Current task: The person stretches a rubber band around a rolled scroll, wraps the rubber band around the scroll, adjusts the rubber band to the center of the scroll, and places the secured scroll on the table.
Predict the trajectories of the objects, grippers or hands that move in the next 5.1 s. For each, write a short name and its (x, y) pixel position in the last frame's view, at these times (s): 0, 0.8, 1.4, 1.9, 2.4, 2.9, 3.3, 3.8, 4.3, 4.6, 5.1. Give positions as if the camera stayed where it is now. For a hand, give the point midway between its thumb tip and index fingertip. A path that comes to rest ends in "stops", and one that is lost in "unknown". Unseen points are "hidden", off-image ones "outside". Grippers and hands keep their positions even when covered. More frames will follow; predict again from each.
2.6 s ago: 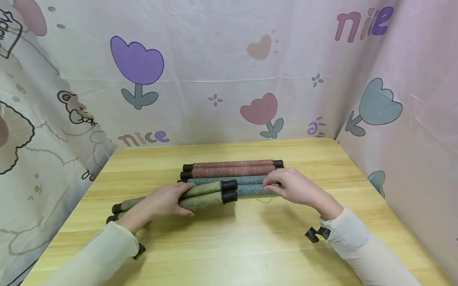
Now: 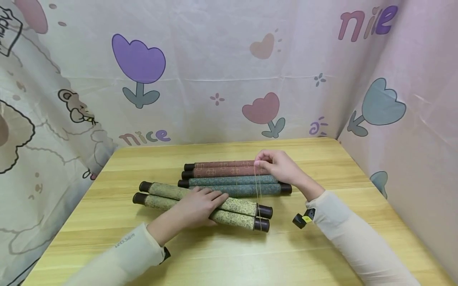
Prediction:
green rolled scroll: (202, 206) (198, 201) (192, 194) (192, 190) (191, 186) (190, 186) (193, 187) (190, 181) (190, 179) stops
thin yellow rubber band: (258, 197) (257, 194) (257, 186) (255, 186) (254, 181) (254, 180) (254, 181) (251, 177) (250, 170) (249, 162) (245, 161)
left hand: (218, 212) (218, 203) (213, 195) (211, 191) (206, 185) (206, 186) (209, 187) (205, 182) (203, 179) (202, 175) (202, 175)

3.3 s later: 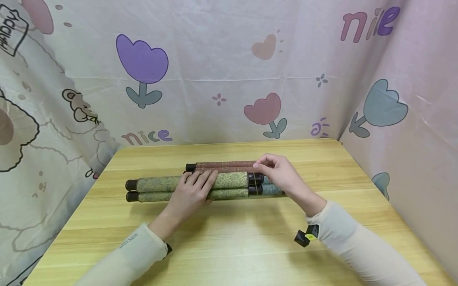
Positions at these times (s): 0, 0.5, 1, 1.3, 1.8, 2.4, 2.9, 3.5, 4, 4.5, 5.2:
green rolled scroll: (195, 187) (192, 181) (191, 179) (192, 178) (194, 178) (193, 180) (192, 182) (199, 191) (207, 195) (201, 195) (186, 180)
thin yellow rubber band: (255, 181) (253, 176) (251, 170) (250, 162) (247, 161) (252, 168) (251, 167) (258, 181) (259, 183) (259, 185) (253, 171)
left hand: (211, 186) (207, 181) (205, 178) (204, 175) (204, 174) (205, 177) (204, 180) (210, 188) (216, 196) (216, 197) (202, 179)

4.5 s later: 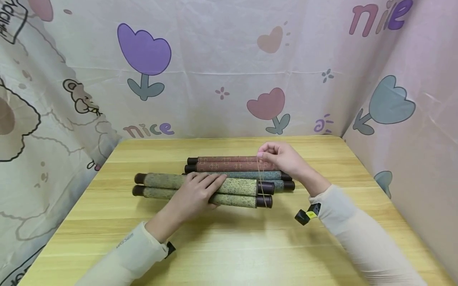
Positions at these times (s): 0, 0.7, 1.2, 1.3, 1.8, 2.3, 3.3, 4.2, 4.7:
green rolled scroll: (203, 190) (188, 175) (192, 175) (192, 175) (194, 171) (197, 172) (199, 176) (203, 186) (204, 192)
thin yellow rubber band: (261, 181) (256, 168) (253, 155) (251, 150) (252, 149) (252, 152) (253, 155) (260, 167) (261, 170)
left hand: (218, 193) (205, 175) (204, 169) (203, 168) (202, 165) (207, 168) (211, 171) (219, 180) (221, 185)
right hand: (254, 157) (256, 159) (256, 158) (256, 160) (253, 165) (253, 169) (262, 162) (268, 161) (263, 169)

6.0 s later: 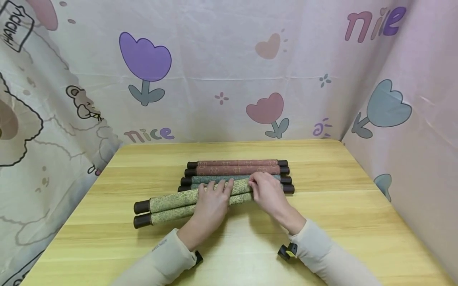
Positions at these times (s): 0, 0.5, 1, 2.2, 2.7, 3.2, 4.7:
green rolled scroll: (204, 200) (202, 185) (204, 188) (207, 199) (208, 203) (211, 200) (234, 195)
thin yellow rubber band: (250, 188) (249, 165) (250, 168) (254, 188) (256, 195) hidden (275, 195)
left hand: (226, 194) (217, 178) (219, 180) (225, 196) (227, 201) (230, 203) (204, 197)
right hand: (245, 185) (245, 180) (240, 182) (256, 187) (253, 197) (247, 202) (264, 196)

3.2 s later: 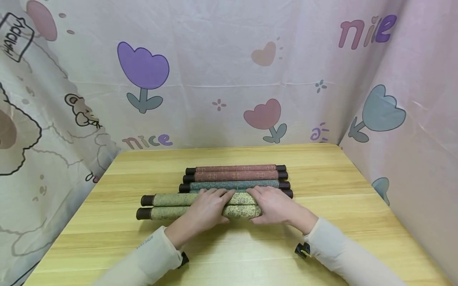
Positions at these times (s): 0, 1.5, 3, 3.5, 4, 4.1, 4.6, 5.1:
green rolled scroll: (209, 206) (232, 200) (235, 203) (234, 202) (234, 202) (234, 202) (236, 204) (236, 205)
left hand: (229, 208) (202, 202) (205, 207) (206, 206) (205, 206) (205, 206) (207, 207) (208, 208)
right hand: (245, 207) (262, 201) (260, 205) (267, 202) (270, 202) (270, 202) (264, 206) (258, 208)

